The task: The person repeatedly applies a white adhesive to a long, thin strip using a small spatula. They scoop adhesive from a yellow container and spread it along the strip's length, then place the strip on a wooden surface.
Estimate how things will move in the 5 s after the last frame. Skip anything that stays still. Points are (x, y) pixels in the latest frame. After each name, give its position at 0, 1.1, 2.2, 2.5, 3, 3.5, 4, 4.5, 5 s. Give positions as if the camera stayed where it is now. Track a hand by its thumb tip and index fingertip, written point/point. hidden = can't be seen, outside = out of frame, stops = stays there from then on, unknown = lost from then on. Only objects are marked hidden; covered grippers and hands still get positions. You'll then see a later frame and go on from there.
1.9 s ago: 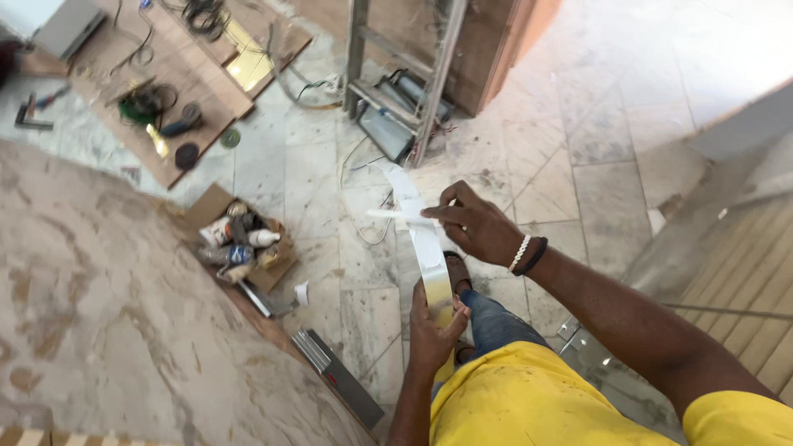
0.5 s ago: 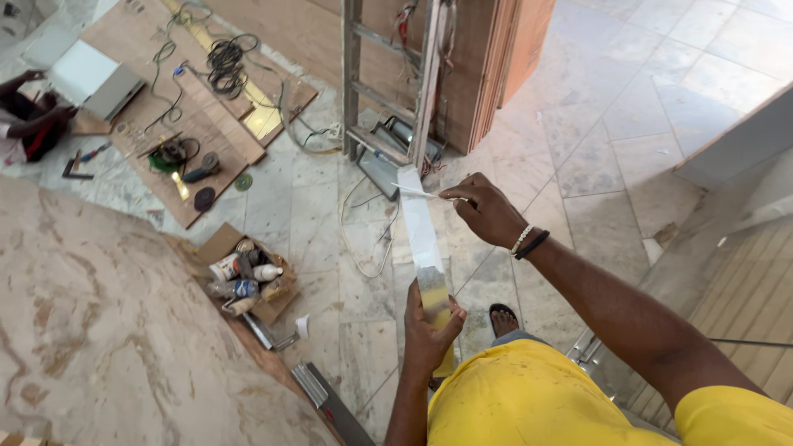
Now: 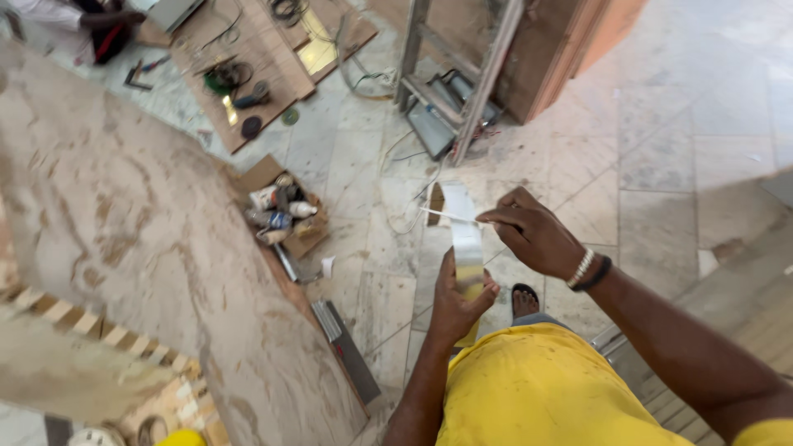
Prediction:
long thin laminate strip: (466, 235) (450, 230) (322, 306) (275, 316) (243, 370) (224, 374) (231, 374) (230, 368) (230, 356)
small flat spatula: (452, 217) (442, 245) (329, 221) (153, 412) outside outside outside outside (183, 384)
left hand: (498, 285)/(474, 246) (490, 290)/(466, 256) (372, 331)/(349, 312) (308, 331)/(296, 312) (248, 388)/(250, 353) (237, 402)/(239, 362) (240, 399)/(241, 359) (241, 391)/(242, 354) (249, 377)/(240, 350)
right hand: (500, 227)/(483, 218) (483, 247)/(465, 239) (360, 216)/(362, 213) (171, 376)/(156, 381) outside outside outside outside (177, 353)/(176, 358)

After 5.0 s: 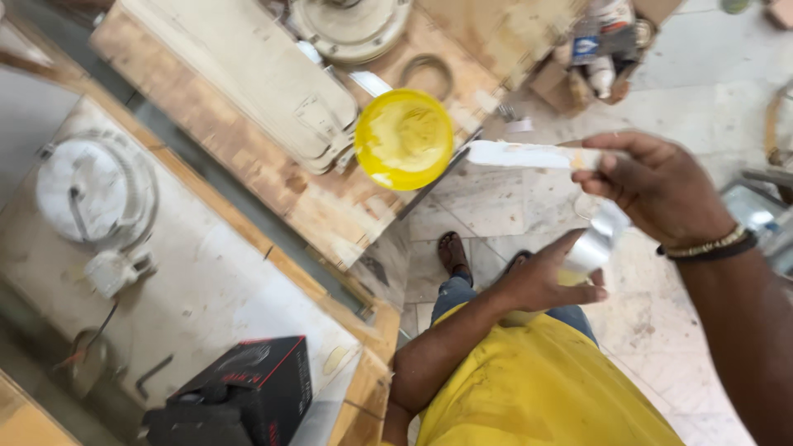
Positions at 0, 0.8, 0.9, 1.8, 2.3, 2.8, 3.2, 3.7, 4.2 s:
long thin laminate strip: (602, 235) (731, 344) (747, 374) outside outside outside outside outside outside
small flat spatula: (539, 156) (751, 410) outside outside outside outside outside outside outside
left hand: (603, 295)/(603, 239) outside/(697, 390) outside/(707, 418) outside outside outside outside outside outside
right hand: (609, 156)/(592, 146) outside outside outside outside outside outside outside outside

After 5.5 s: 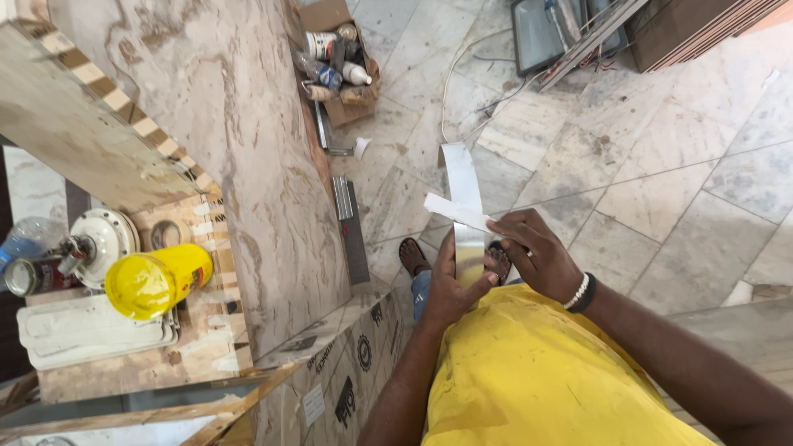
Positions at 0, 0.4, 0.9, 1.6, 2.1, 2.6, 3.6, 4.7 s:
long thin laminate strip: (465, 192) (463, 199) (480, 179) (487, 164) (487, 168) (492, 169) (493, 167) (488, 178)
small flat spatula: (461, 214) (495, 186) (473, 181) (521, 199) (475, 172) (489, 159) (539, 198) (576, 122)
left hand: (495, 276)/(471, 227) (492, 282)/(471, 232) (503, 268)/(482, 213) (509, 265)/(487, 206) (513, 265)/(491, 208) (515, 266)/(495, 208) (517, 271)/(492, 209) (494, 292)/(477, 218)
right hand: (508, 244)/(492, 226) (545, 217)/(528, 202) (530, 205)/(509, 188) (565, 232)/(547, 212) (528, 209)/(507, 187) (540, 188)/(522, 171) (576, 232)/(563, 211) (564, 132)/(538, 141)

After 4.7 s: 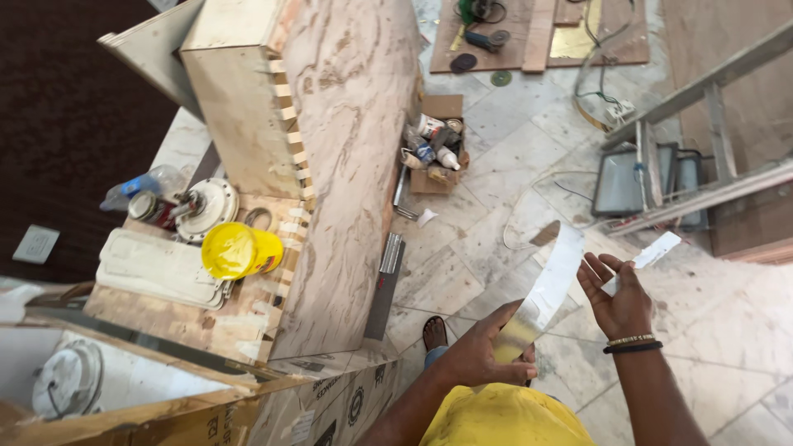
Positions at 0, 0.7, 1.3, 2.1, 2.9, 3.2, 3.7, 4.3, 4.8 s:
long thin laminate strip: (558, 273) (489, 170) (358, 64) (273, 78) (271, 66) (274, 42) (315, 119) stops
small flat spatula: (644, 259) (613, 93) outside outside (406, 91) (403, 94) (415, 100) (328, 112) (290, 194)
yellow adhesive container: (240, 251) (240, 251) (240, 251) (240, 251) (240, 251) (240, 251) (240, 251) (232, 235) (263, 222)
left hand: (533, 374)/(534, 304) (437, 315)/(434, 276) (384, 235)/(370, 212) (374, 214)/(351, 207) (348, 141)/(330, 137) (341, 87)/(322, 82) (329, 154)/(311, 156) (261, 223)/(218, 269) (288, 224)/(224, 242)
right hand: (631, 264)/(603, 262) (601, 110)/(574, 112) outside outside/(258, 19) (405, 109)/(401, 127) (402, 112)/(397, 129) (414, 119)/(410, 134) (355, 127)/(343, 137) (313, 181)/(303, 171)

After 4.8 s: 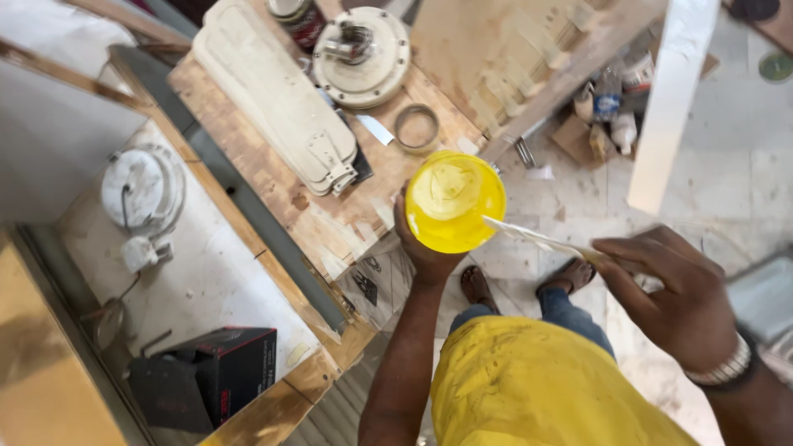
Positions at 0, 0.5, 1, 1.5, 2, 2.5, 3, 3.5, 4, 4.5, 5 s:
small flat spatula: (545, 242) (503, 214) (513, 219) (531, 209) (514, 228) (496, 228) (498, 227) (554, 242) (571, 253) (557, 217) (578, 173)
yellow adhesive container: (455, 202) (505, 225) (515, 226) (521, 212) (513, 210) (515, 214) (518, 217) (561, 239) (545, 228) (517, 192) (363, 200)
left hand: (481, 226)/(396, 198) (520, 252)/(470, 204) (526, 252)/(488, 207) (530, 240)/(500, 204) (522, 241)/(496, 212) (525, 252)/(474, 216) (520, 249)/(487, 223) (558, 274)/(542, 241) (547, 259)/(511, 219) (541, 230)/(455, 197) (389, 209)/(310, 243)
right hand: (601, 265)/(600, 238) (523, 236)/(509, 209) (536, 235)/(525, 218) (554, 229)/(555, 219) (542, 225)/(533, 226) (516, 227)/(497, 228) (517, 228)/(497, 223) (567, 233)/(553, 228) (617, 282)/(601, 267) (608, 253)/(597, 239) (640, 214)/(619, 205)

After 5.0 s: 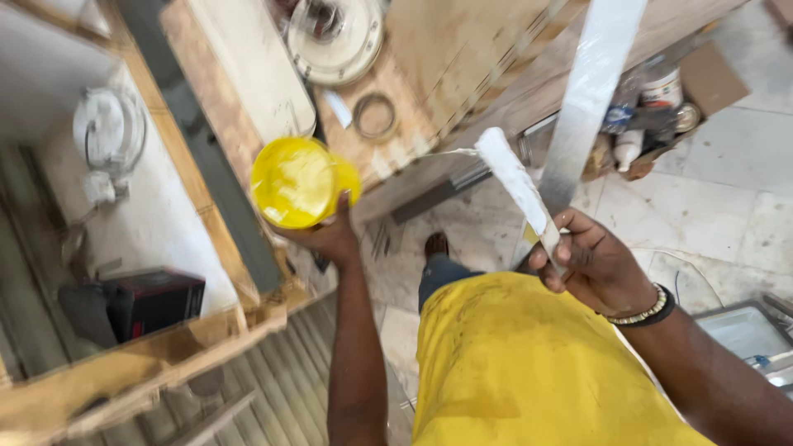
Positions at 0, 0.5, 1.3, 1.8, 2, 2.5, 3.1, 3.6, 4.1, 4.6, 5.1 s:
long thin laminate strip: (590, 93) (590, 93) (605, 35) (603, 71) (607, 73) (617, 81) (622, 61) (606, 67) (619, 61) (615, 71) (597, 86)
small flat spatula: (520, 192) (661, 139) (635, 144) (634, 208) (624, 218) (609, 250) (668, 71) (586, 152) (677, 164) (685, 9) (617, 119)
yellow adhesive container: (302, 183) (326, 199) stops
left hand: (348, 191)/(268, 212) (358, 216)/(295, 232) (567, 235)/(582, 234) (571, 245)/(578, 234) (570, 255)/(569, 236) (571, 264)/(572, 245) (581, 273)/(575, 258) (573, 271)/(567, 255) (568, 279)/(569, 255) (567, 278)/(569, 264) (561, 269)/(564, 260)
right hand: (568, 246)/(553, 232) (688, 192)/(656, 175) (663, 203)/(668, 165) (671, 258)/(662, 222) (681, 262)/(666, 241) (664, 271)/(646, 286) (719, 143)/(704, 100) (633, 204)/(625, 173) (698, 220)/(682, 203) (670, 69)/(671, 39) (645, 166)/(645, 143)

